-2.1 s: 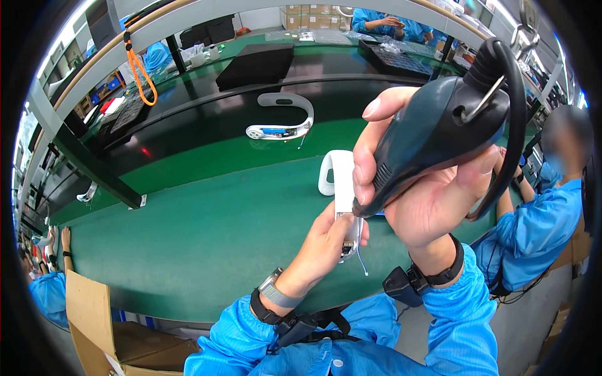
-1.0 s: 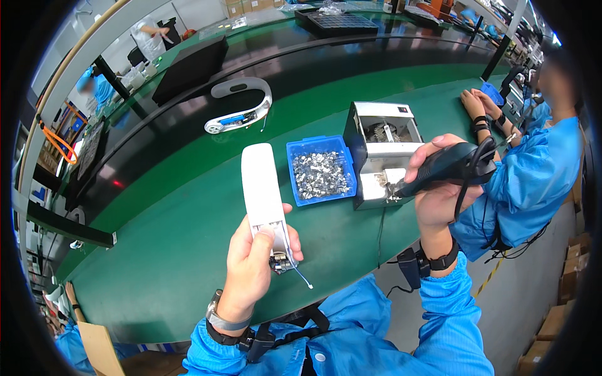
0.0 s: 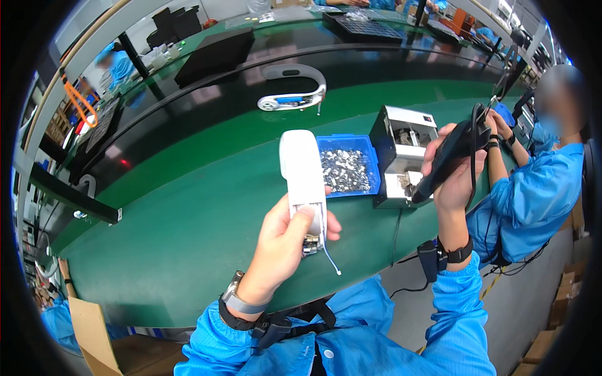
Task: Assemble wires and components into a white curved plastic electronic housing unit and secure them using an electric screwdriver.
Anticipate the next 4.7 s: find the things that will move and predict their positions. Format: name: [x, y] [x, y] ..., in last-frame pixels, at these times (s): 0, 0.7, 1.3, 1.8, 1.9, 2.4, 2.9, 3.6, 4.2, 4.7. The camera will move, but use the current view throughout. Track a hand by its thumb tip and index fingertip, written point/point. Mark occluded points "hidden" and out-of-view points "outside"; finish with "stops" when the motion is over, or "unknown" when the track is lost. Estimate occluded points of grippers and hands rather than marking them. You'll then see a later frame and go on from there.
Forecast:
black electric screwdriver: [451, 155] [428, 135] [382, 145] [366, 111] [400, 105] [437, 83] [415, 75] stops
white curved plastic housing: [305, 180] [270, 184] [269, 183] [272, 169] [273, 165] [264, 91] [255, 115] [259, 104] stops
left hand: [309, 206]/[327, 189] [328, 220]/[333, 199] [331, 222]/[334, 196] [335, 220]/[338, 193] [331, 219]/[336, 195] [262, 138]/[258, 139] [227, 134]/[227, 125] [279, 186]/[285, 184] [280, 183]/[288, 179] [283, 183]/[292, 178]
right hand: [492, 154]/[443, 130] [562, 148]/[413, 31] [555, 168]/[370, 52] [544, 126]/[317, 76] [536, 112]/[316, 82] [422, 142]/[444, 85] [330, 211]/[326, 199] [338, 182]/[339, 179] [351, 171]/[344, 168] [354, 169]/[353, 159]

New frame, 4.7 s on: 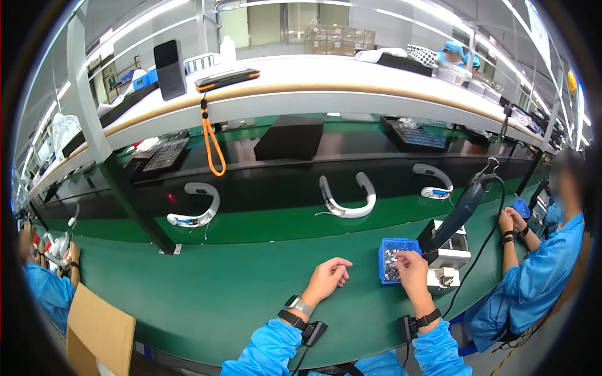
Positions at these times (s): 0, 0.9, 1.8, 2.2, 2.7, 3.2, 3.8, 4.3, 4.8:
white curved plastic housing: [208, 211] [220, 210] [305, 232] [368, 269] [373, 274] [373, 274] [375, 274] stops
left hand: [343, 268]/[350, 266] [244, 211]/[238, 202] [295, 245]/[300, 234] [369, 303]/[366, 288] [364, 298]/[371, 287] [359, 294]/[371, 288] stops
right hand: [398, 264]/[398, 257] [359, 305]/[361, 301] [369, 295]/[370, 293] [376, 288]/[381, 282] [372, 301]/[377, 293] [374, 301]/[375, 294] [372, 307]/[371, 297] stops

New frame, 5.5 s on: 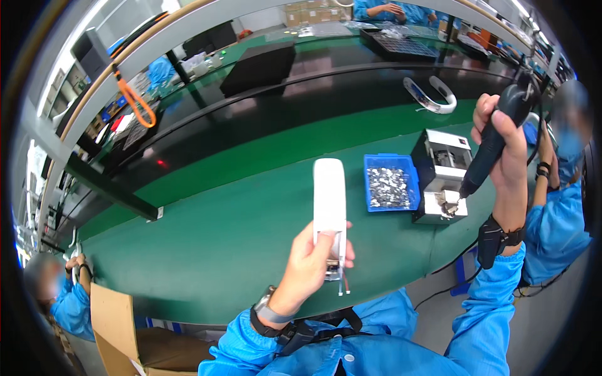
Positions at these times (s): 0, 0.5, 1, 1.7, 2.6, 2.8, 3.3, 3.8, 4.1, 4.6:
black electric screwdriver: [494, 141] [498, 190] [493, 194] [488, 181] [494, 187] [494, 185] [498, 183] [463, 182] [458, 194] [468, 207]
white curved plastic housing: [329, 207] [327, 194] [326, 195] [330, 196] [331, 197] [331, 197] [337, 196] [330, 200] stops
left hand: [329, 224]/[347, 225] [323, 210]/[343, 209] stops
right hand: [497, 114]/[480, 94] [489, 176]/[494, 167] [484, 183]/[490, 173] [476, 169]/[480, 161] [482, 174]/[485, 166] [484, 174]/[487, 164] [517, 172]/[496, 144] [492, 172]/[451, 131] [456, 212]/[419, 154] [489, 214]/[448, 155]

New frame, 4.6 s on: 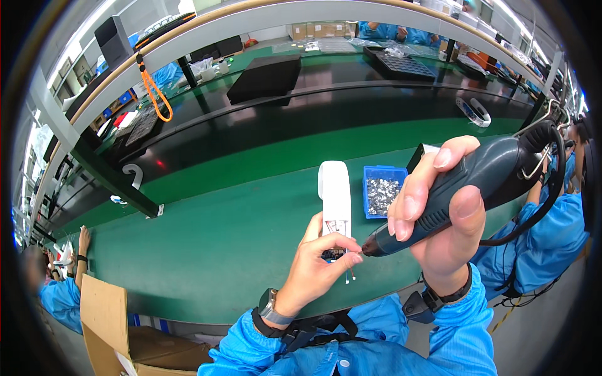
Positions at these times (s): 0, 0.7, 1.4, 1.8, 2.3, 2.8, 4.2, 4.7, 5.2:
black electric screwdriver: [456, 188] [438, 148] [407, 134] [409, 140] [410, 138] [408, 142] [383, 144] [450, 149] [488, 199]
left hand: [360, 258]/[357, 249] [336, 228]/[320, 191] [343, 220]/[352, 205] [341, 222]/[350, 200] [342, 223]/[350, 199] [342, 223]/[350, 199] [341, 224]/[351, 199] [337, 224]/[348, 209] [339, 221]/[349, 207]
right hand: [473, 193]/[441, 155] [519, 126]/[408, 91] [498, 123]/[355, 97] [504, 137]/[352, 111] [498, 130]/[353, 108] [498, 134]/[356, 110] [485, 142]/[332, 122] [528, 151]/[411, 106] [519, 212]/[487, 176]

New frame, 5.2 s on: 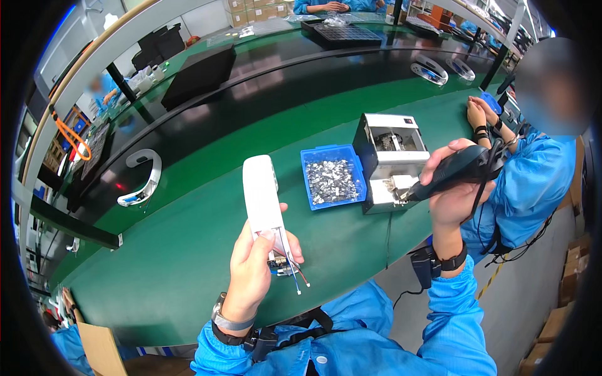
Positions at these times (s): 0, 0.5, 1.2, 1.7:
black electric screwdriver: [454, 171] [442, 170] [439, 161] [440, 148]
white curved plastic housing: [263, 204] [267, 200] [270, 202] [280, 198]
left hand: [268, 228]/[281, 206] [272, 221]/[285, 202] [276, 224]/[293, 207] [305, 231]/[303, 203]
right hand: [498, 184]/[450, 142] [487, 180]/[437, 141] [481, 161]/[431, 132] [534, 134]/[440, 73]

